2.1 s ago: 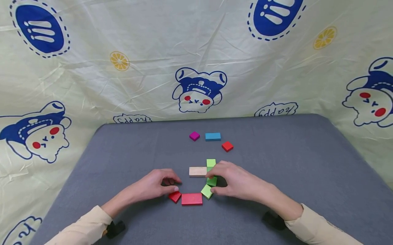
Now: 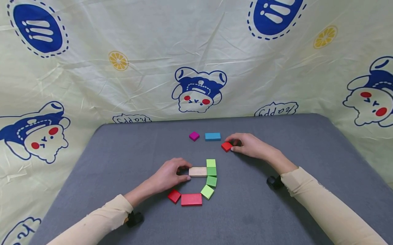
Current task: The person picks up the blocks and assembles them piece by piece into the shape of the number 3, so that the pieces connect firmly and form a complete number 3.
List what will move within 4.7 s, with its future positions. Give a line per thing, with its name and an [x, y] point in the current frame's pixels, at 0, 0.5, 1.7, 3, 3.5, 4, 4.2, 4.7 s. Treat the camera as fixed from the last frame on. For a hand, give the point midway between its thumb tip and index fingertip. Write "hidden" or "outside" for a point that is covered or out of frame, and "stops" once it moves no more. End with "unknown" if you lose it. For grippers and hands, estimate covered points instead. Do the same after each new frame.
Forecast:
red square block: [227, 146] [227, 146] [217, 151] [210, 154] stops
right hand: [235, 145] [235, 145] [225, 149] [218, 153] [218, 153] [218, 153] [218, 150] [223, 138]

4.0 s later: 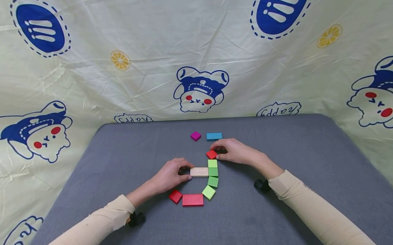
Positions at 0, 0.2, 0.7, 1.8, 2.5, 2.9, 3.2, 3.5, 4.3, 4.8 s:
left hand: [201, 172] [201, 172] [200, 172] [199, 172] [192, 151] [191, 140] [195, 135] [200, 134] [202, 136] [198, 139]
right hand: [220, 153] [220, 151] [225, 138] stops

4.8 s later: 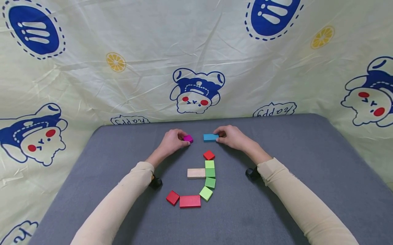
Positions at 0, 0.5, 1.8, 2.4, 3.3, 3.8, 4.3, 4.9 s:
blue rectangular block: [211, 137] [211, 137] [211, 138] [211, 138] [200, 145] [198, 148] stops
magenta square block: [188, 139] [183, 144] [181, 152] stops
left hand: [195, 139] [190, 144] [189, 152] stops
right hand: [222, 136] [222, 136] [222, 136] [221, 138] [211, 145] [209, 148] stops

